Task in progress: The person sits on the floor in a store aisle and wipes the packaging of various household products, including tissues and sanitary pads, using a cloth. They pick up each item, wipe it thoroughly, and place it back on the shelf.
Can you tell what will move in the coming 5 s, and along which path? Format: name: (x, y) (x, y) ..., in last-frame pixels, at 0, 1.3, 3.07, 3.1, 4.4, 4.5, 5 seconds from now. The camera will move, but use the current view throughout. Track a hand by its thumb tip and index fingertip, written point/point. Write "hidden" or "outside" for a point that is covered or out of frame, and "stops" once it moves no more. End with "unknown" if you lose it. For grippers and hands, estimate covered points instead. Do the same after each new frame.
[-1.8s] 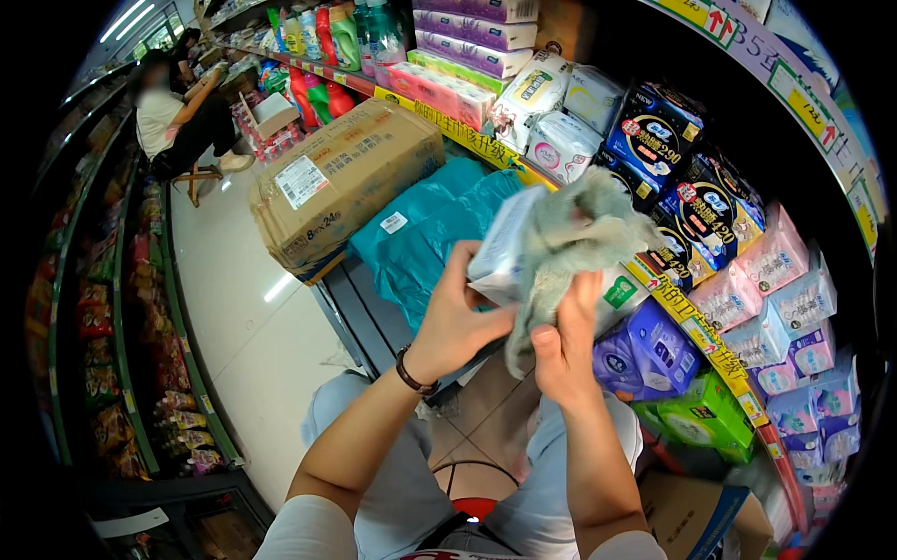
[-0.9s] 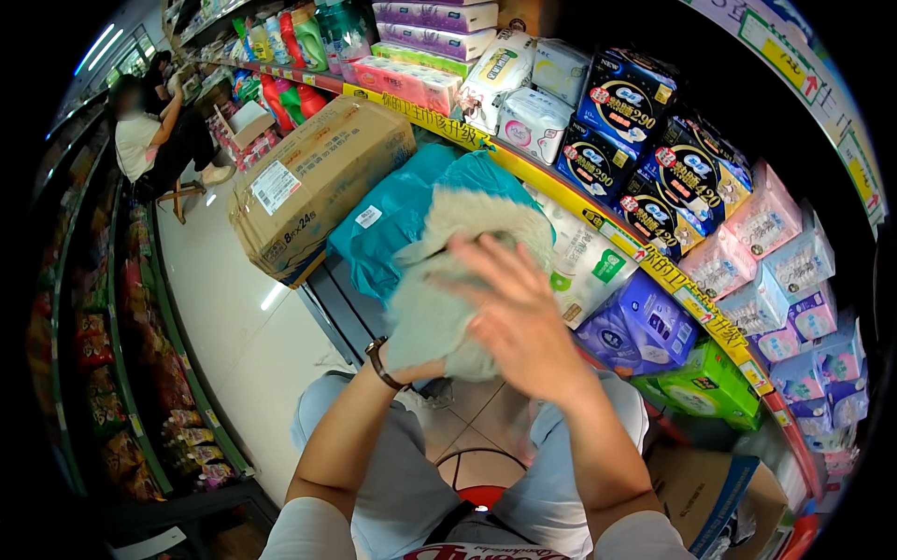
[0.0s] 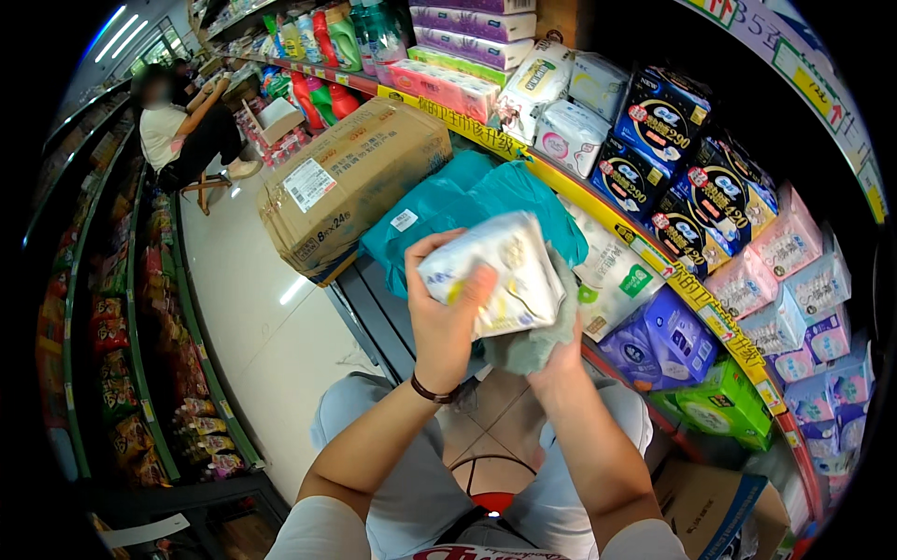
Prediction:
gray-green cleaning cloth: (540, 336) (541, 248) (589, 240) (575, 246) (588, 272) (592, 260) (538, 326)
white and yellow ABC pad pack: (493, 276) (330, 150) stops
white and yellow ABC pad pack: (597, 84) (597, 84) (525, 226) (515, 238) (549, 281) (555, 297) (529, 241)
left hand: (485, 265)/(455, 235) (332, 167)/(313, 134) (532, 211)/(539, 209) (517, 206)/(538, 210) (552, 325)/(536, 199) (553, 328)/(546, 224) (527, 275)/(512, 199)
right hand: (559, 258)/(521, 243) (567, 197)/(537, 186) (561, 247)/(570, 220) (556, 247)/(565, 223) (612, 228)/(586, 230) (611, 228)/(576, 231) (587, 233)/(533, 224)

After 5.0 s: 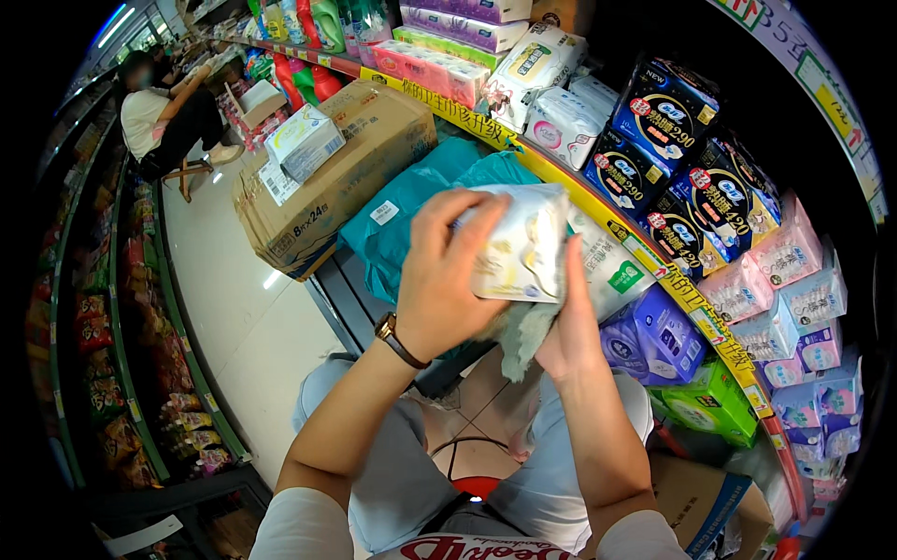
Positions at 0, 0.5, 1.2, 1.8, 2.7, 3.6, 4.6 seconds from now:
gray-green cleaning cloth: (526, 333) (605, 243) (582, 245) (515, 319) (491, 309) (492, 296) (620, 273)
white and yellow ABC pad pack: (519, 244) (496, 237) (516, 263) (460, 211) (328, 171) (263, 193) (260, 195)
left hand: (515, 279)/(502, 200) (491, 263)/(482, 212) (526, 288)/(483, 236) (462, 230)/(403, 192) (345, 219)/(269, 166) (278, 219)/(222, 209) (549, 148)/(583, 104)
right hand: (582, 236)/(523, 222) (634, 236)/(594, 214) (614, 230)/(565, 211) (565, 241)/(507, 218) (544, 255)/(508, 239) (555, 243)/(490, 229) (665, 241)/(627, 208)

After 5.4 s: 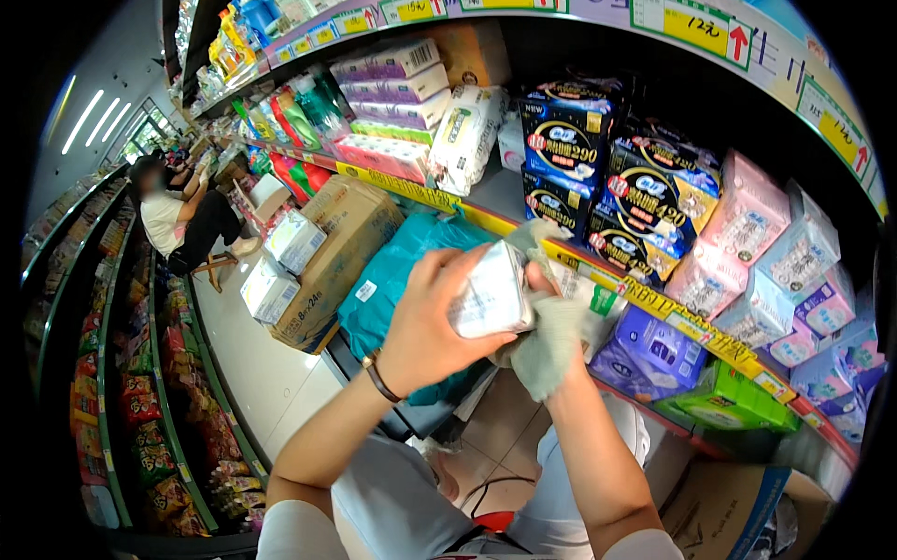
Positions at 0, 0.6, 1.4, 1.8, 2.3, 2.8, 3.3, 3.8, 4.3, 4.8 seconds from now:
gray-green cleaning cloth: (549, 329) (511, 307) (466, 376) (469, 370) (511, 310) (582, 292) (401, 323) (459, 296) (470, 308) (519, 291)
white and pink ABC pad pack: (492, 291) (489, 382) (525, 419) (512, 413) (503, 392) (521, 403) (403, 335) (425, 355) (431, 357) (418, 289)
left hand: (498, 334)/(476, 243) (472, 341)/(475, 313) (461, 345)/(480, 334) (462, 355)/(473, 339) (452, 340)/(470, 328) (509, 391)/(491, 336) (372, 309)/(404, 286) (405, 306)/(439, 293) (397, 290)/(447, 289) (442, 329)/(377, 274)
right hand: (526, 265)/(515, 262) (526, 283)/(516, 273) (437, 342)/(472, 345) (447, 327)/(475, 347) (530, 253)/(510, 258) (637, 252)/(618, 226) (419, 349)/(417, 302) (435, 317)/(449, 291) (440, 332)/(452, 296) (528, 282)/(518, 269)

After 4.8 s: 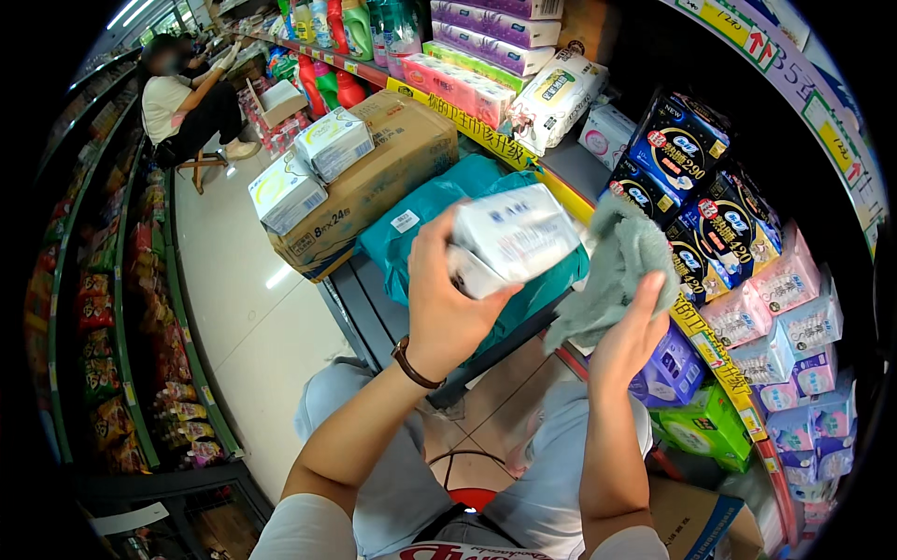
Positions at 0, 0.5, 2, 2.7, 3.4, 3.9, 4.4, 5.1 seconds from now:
gray-green cleaning cloth: (619, 273) (582, 320) (508, 325) (632, 309) (623, 306) (628, 309) (635, 308) (604, 315)
white and pink ABC pad pack: (513, 238) (528, 268) (463, 218) (456, 236) (444, 244) stops
white and pink ABC pad pack: (608, 134) (608, 134) (608, 134) (608, 134) hidden hidden (571, 168) (561, 280)
left hand: (524, 289)/(471, 206) (542, 312)/(483, 217) (446, 247)/(426, 184) (470, 277)/(448, 199) (600, 137)/(611, 119) (579, 143)/(583, 108) (607, 180)/(552, 144) unknown
right hand: (643, 269)/(616, 250) (622, 253)/(578, 237) (549, 275)/(514, 264) (656, 262)/(650, 259) (650, 285)/(635, 268) (658, 292)/(645, 275) (644, 289)/(639, 271) (623, 247)/(581, 226)

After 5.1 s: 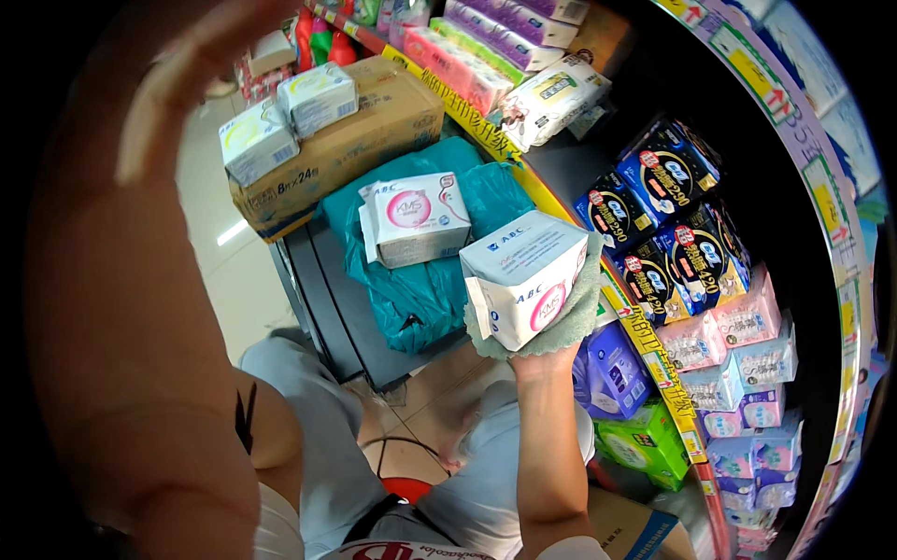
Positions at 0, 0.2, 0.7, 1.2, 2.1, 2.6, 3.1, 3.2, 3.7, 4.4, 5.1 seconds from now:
gray-green cleaning cloth: (568, 319) (560, 307) (599, 220) (626, 330) (533, 284) (606, 258) (620, 255) (636, 267) (624, 235) (619, 241) (525, 343)
white and pink ABC pad pack: (526, 277) (514, 273) (570, 293) (592, 298) (578, 286) (569, 279) (572, 299) (558, 289) (580, 293) (597, 338) (574, 271)
right hand: (598, 255)/(557, 225) (587, 250)/(546, 225) (618, 260)/(574, 226) (642, 279)/(600, 243) (567, 288)/(576, 255) (645, 279)/(624, 233) (643, 272)/(626, 243) (626, 288)/(628, 240) (639, 287)/(608, 254) (635, 278)/(595, 227) (598, 284)/(560, 252)

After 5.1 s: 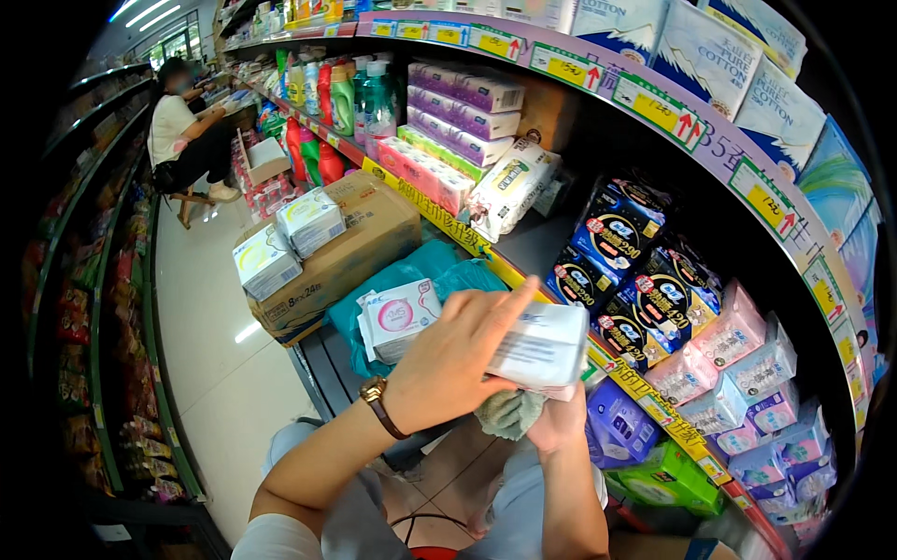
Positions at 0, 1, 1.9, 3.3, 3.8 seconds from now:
gray-green cleaning cloth: (510, 412) (521, 372) (513, 360) (503, 369) (488, 367)
white and pink ABC pad pack: (401, 319) (401, 319) (492, 244) (541, 246) (541, 246)
white and pink ABC pad pack: (537, 346) (555, 224) (552, 222) hidden hidden
left hand: (513, 382)/(531, 305) (540, 233)/(562, 201) (466, 265)/(492, 217) (580, 218)/(586, 203) (582, 197)/(580, 189)
right hand: (567, 351)/(531, 331) (572, 344)/(526, 336) (568, 331)/(531, 316) (537, 340)/(509, 333) (531, 337)/(497, 330)

